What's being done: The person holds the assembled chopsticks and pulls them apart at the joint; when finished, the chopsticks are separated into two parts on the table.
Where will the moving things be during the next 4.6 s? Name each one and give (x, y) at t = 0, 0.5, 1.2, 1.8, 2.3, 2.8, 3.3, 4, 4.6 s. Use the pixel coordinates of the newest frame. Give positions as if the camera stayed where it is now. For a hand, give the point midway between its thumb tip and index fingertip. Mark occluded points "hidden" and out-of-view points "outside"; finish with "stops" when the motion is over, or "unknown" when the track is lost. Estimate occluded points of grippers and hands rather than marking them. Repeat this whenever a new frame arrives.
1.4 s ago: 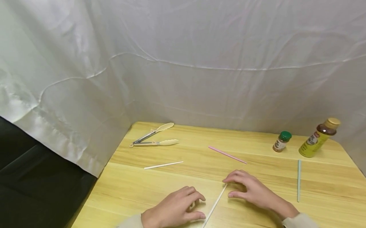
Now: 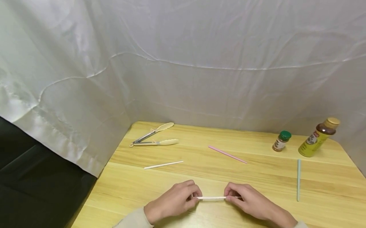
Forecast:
white straw-like chopstick half: (204, 198) (211, 193) (215, 188) (216, 188) (218, 187) (179, 164) (182, 165) (188, 176) (189, 176)
white straw-like chopstick half: (225, 198) (234, 194) (238, 193) (238, 192) (240, 191) (286, 181) (275, 184) (264, 189) (263, 188)
left hand: (201, 199) (211, 194) (221, 191) (219, 190) (219, 189) (184, 166) (184, 167) (187, 177) (187, 178)
right hand: (226, 197) (229, 195) (231, 193) (233, 194) (235, 193) (280, 182) (272, 184) (262, 190) (262, 190)

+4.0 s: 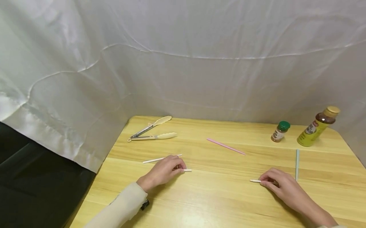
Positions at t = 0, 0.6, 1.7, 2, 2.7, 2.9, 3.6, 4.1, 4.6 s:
white straw-like chopstick half: (153, 160) (153, 160) (155, 160) (156, 160) (178, 164) (189, 169) (211, 180) (213, 180) (214, 178)
white straw-like chopstick half: (176, 155) (176, 155) (172, 156) (172, 156) (196, 163) (208, 170) (233, 182) stops
left hand: (186, 171) (186, 172) (157, 161) (157, 160) (178, 163) (188, 168) (211, 178) (215, 179) (218, 178)
right hand: (260, 182) (260, 181) (260, 181) (260, 181) (249, 174) (242, 173) (225, 182) stops

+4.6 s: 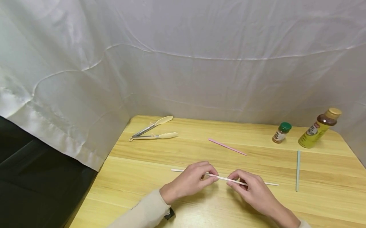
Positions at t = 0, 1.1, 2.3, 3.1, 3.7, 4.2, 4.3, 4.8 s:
white straw-like chopstick half: (216, 177) (186, 158) (186, 160) (186, 162) stops
white straw-like chopstick half: (236, 182) (277, 169) (261, 172) (260, 173) (267, 177) stops
left hand: (219, 178) (191, 161) (188, 161) stops
right hand: (228, 182) (270, 169) (258, 175) (257, 174) (245, 155) (236, 150) stops

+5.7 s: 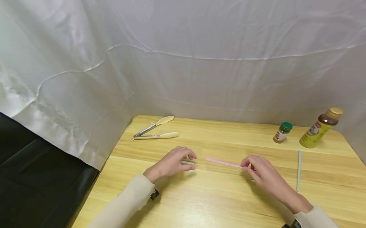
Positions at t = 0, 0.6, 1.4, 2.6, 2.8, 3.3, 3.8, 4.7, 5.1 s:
pink straw-like chopstick half: (217, 161) (215, 173) (216, 174) (212, 170) (187, 157) (183, 152) (187, 153) (188, 157) hidden
pink straw-like chopstick half: (237, 166) (234, 176) (236, 176) (245, 173) (277, 167) (270, 164) (265, 165) (261, 169) (263, 170)
left hand: (197, 164) (218, 175) (223, 176) (212, 170) (194, 160) (187, 153) (190, 154) (190, 157) unknown
right hand: (243, 168) (237, 177) (232, 177) (247, 174) (270, 167) (267, 163) (262, 164) (261, 169) unknown

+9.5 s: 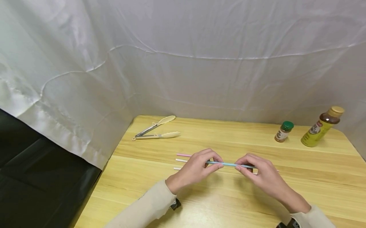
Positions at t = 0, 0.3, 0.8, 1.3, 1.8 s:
light blue straw-like chopstick half: (218, 163) (218, 164) (217, 165) (180, 142) (185, 146)
light blue straw-like chopstick half: (243, 166) (244, 166) (243, 168) (290, 159) (276, 161)
left hand: (223, 165) (223, 166) (221, 166) (183, 143) (187, 147)
right hand: (236, 167) (237, 168) (240, 170) (286, 159) (275, 160)

